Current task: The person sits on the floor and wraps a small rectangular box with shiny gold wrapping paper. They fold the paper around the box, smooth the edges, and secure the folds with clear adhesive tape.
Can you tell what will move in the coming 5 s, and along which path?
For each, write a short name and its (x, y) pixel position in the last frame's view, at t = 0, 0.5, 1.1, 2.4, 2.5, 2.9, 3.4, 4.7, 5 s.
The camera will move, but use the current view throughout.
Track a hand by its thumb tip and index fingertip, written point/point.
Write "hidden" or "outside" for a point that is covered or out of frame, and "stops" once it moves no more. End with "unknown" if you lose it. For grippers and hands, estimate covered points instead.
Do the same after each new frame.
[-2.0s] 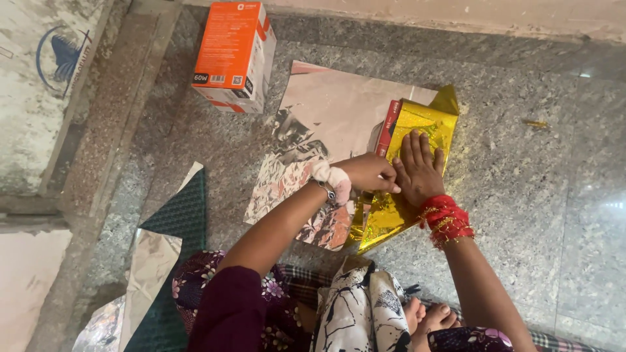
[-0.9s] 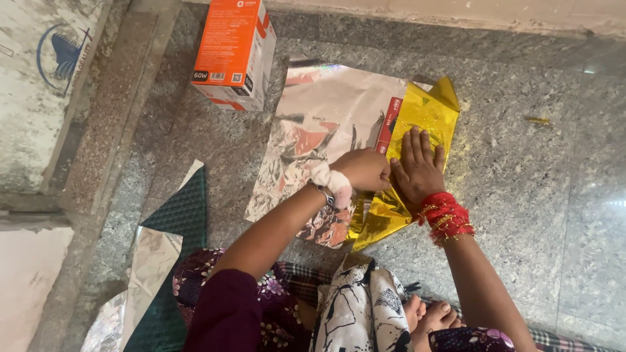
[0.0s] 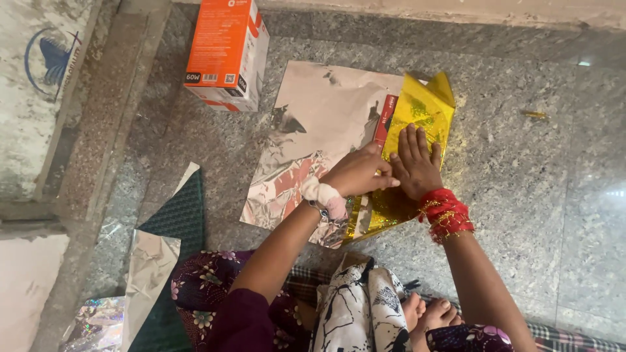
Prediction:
left hand: (395, 186)/(382, 183) (375, 186)/(376, 182) (375, 180)/(379, 181) (379, 173)/(383, 177) (378, 174)/(383, 176) (377, 177)/(383, 180) (375, 179)/(383, 179) (376, 183)/(383, 181) (379, 178)/(383, 182)
right hand: (395, 157)/(405, 130) (393, 156)/(403, 130) (393, 156)/(403, 129) (403, 149)/(409, 121) (400, 157)/(404, 124) (396, 178)/(377, 168) (387, 178)/(379, 172) (403, 176)/(404, 175) (414, 173)/(412, 172)

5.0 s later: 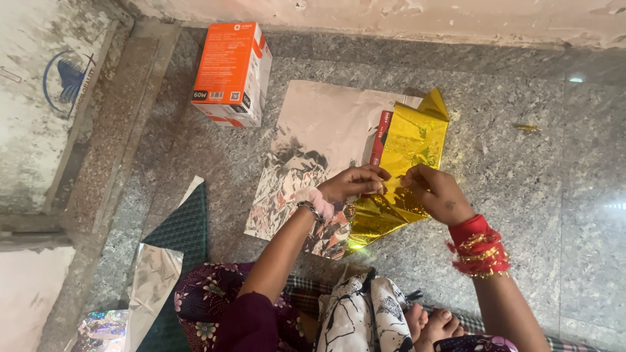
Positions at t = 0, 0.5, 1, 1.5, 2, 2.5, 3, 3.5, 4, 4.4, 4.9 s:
small roll of clear tape: (377, 189) (374, 186) (372, 187) (379, 183) hidden hidden hidden (364, 193) (361, 192) hidden hidden
left hand: (377, 187)/(382, 191) (382, 185)/(383, 190) (385, 180)/(387, 185) (384, 184)/(379, 183) (404, 184)/(401, 183) (400, 187)/(395, 183) (376, 188)/(369, 187) (370, 192)/(368, 195) (365, 194)/(364, 190) (384, 194)/(377, 193) (375, 195)/(366, 193)
right hand: (411, 182)/(409, 181) (417, 177)/(417, 164) (405, 197)/(405, 188) (384, 210)/(384, 195) (381, 220)/(386, 201) (375, 216)/(385, 193) (373, 217)/(385, 192) (373, 216)/(385, 193) (373, 216)/(386, 193) (373, 216)/(386, 199) (370, 223)/(385, 194)

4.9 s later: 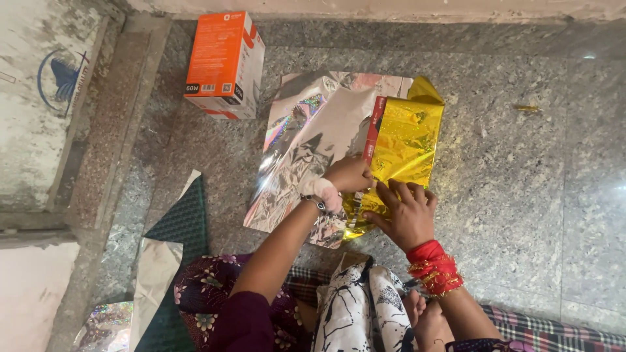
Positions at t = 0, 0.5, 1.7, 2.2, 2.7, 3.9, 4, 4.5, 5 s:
right hand: (365, 215)/(380, 184) (364, 215)/(380, 184) (364, 217)/(380, 185) (368, 215)/(383, 184) (389, 193)/(384, 173) (395, 201)/(378, 188) (398, 203)/(378, 187) (397, 204)/(379, 186) (392, 206)/(379, 186)

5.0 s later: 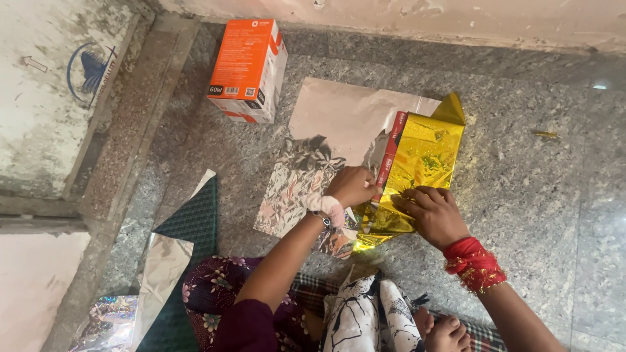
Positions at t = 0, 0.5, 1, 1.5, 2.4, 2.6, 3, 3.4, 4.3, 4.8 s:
right hand: (406, 218)/(394, 197) (408, 218)/(393, 195) (407, 217)/(393, 196) (405, 216)/(393, 196) (380, 269)/(376, 256) (396, 265)/(390, 258) (422, 264)/(411, 251) (418, 264)/(401, 251) (423, 260)/(404, 248) (420, 258)/(397, 247)

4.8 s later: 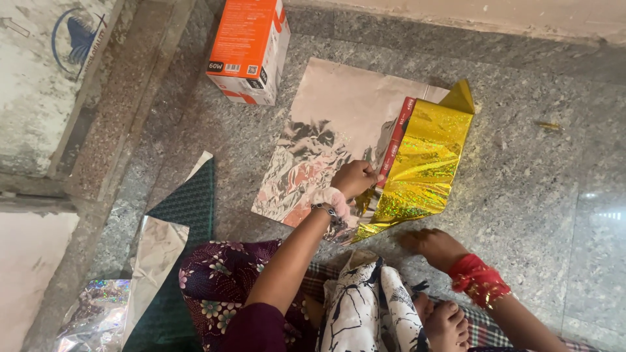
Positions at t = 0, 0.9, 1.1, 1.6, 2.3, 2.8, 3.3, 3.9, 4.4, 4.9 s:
small thin cutting blade: hidden hidden hidden (387, 193) (434, 205) (466, 213) hidden hidden hidden hidden
left hand: (383, 178)/(368, 181) (379, 179)/(378, 182) (381, 180)/(380, 181) (382, 179)/(380, 181) (382, 180)/(379, 181) (383, 179)/(379, 180) (384, 181)/(378, 183) (380, 178)/(377, 182) (363, 174)/(365, 176) (378, 175)/(377, 181)
right hand: (420, 245)/(398, 234) (389, 184)/(395, 178) (387, 183)/(393, 177) (391, 191)/(397, 185) (389, 192)/(389, 184) (468, 223)/(472, 217) (460, 206)/(457, 197) (401, 205)/(399, 192) (402, 209)/(403, 188) (461, 200)/(468, 182)

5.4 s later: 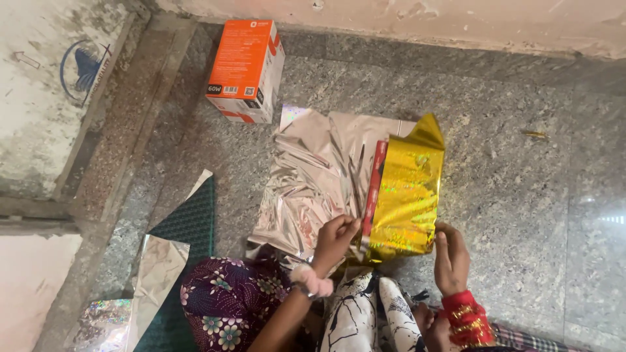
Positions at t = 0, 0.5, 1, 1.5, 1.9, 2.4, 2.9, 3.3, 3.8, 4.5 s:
gold and silver wrapping paper: (352, 190) (349, 197) (344, 193) (342, 184) (338, 189) (344, 190) (347, 190) (349, 190) (347, 192) (352, 196)
flat red box: (374, 193) (370, 201) (362, 203) (358, 192) (361, 195) (365, 187) (375, 158) hidden hidden (363, 209)
left hand: (360, 222)/(359, 228) (377, 156)/(373, 157) (378, 148)/(370, 148) (368, 144)/(367, 148) (356, 149)/(360, 151) (356, 155)/(358, 157) (376, 143)/(371, 145) (386, 148)/(382, 147) (382, 143)/(379, 142) (383, 144)/(380, 141)
right hand: (442, 234)/(438, 225) (407, 191)/(404, 178) (391, 191)/(384, 171) (376, 194)/(376, 155) (383, 204)/(412, 173) (355, 193)/(378, 163) (341, 195)/(363, 163) (339, 196)/(356, 171) (342, 199)/(359, 176) (403, 161)/(399, 148)

